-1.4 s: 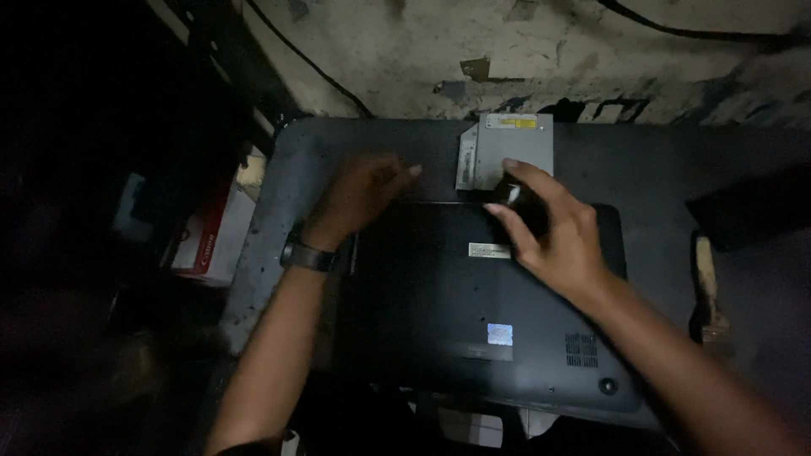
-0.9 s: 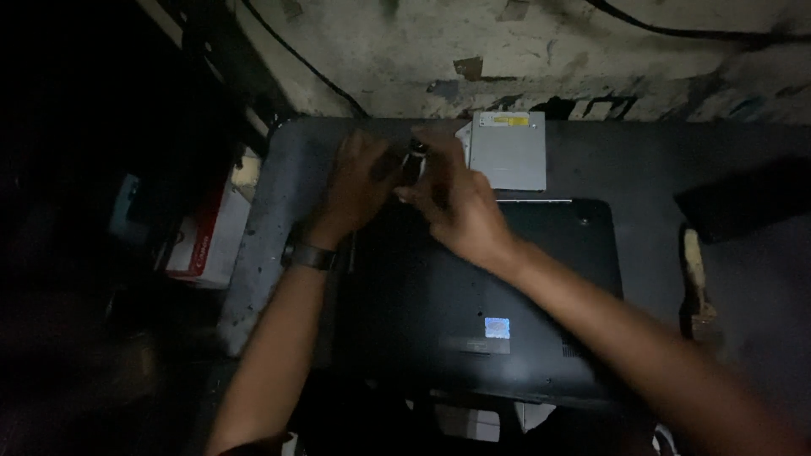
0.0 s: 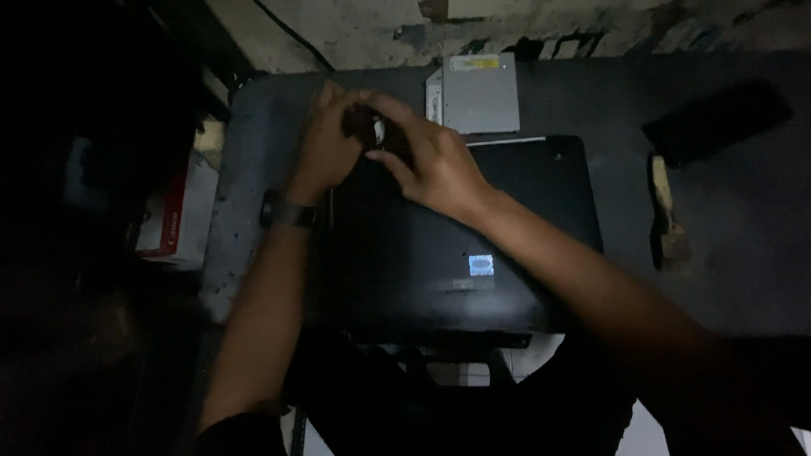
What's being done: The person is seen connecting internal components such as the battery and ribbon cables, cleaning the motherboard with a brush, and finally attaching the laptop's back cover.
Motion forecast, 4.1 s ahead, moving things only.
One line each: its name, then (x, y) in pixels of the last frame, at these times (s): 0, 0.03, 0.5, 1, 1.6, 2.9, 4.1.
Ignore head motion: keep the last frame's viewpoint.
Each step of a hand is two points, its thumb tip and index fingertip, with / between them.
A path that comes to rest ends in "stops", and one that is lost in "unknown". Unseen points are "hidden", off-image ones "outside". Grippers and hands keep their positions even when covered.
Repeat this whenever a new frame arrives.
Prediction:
black and silver screwdriver: (378, 130) (378, 130) (365, 119) (367, 129) (356, 131) (364, 128) (327, 101)
left hand: (362, 122)/(370, 106) (362, 121)/(371, 108) (354, 124)/(356, 124) (358, 124)/(354, 137) (355, 129)/(365, 126) (356, 121)/(358, 136) (372, 192)/(326, 137)
right hand: (373, 156)/(370, 100) (373, 156)/(372, 98) (361, 157)/(365, 92) (359, 159)/(364, 98) (349, 165)/(349, 102) (356, 155)/(352, 101) (327, 134)/(319, 70)

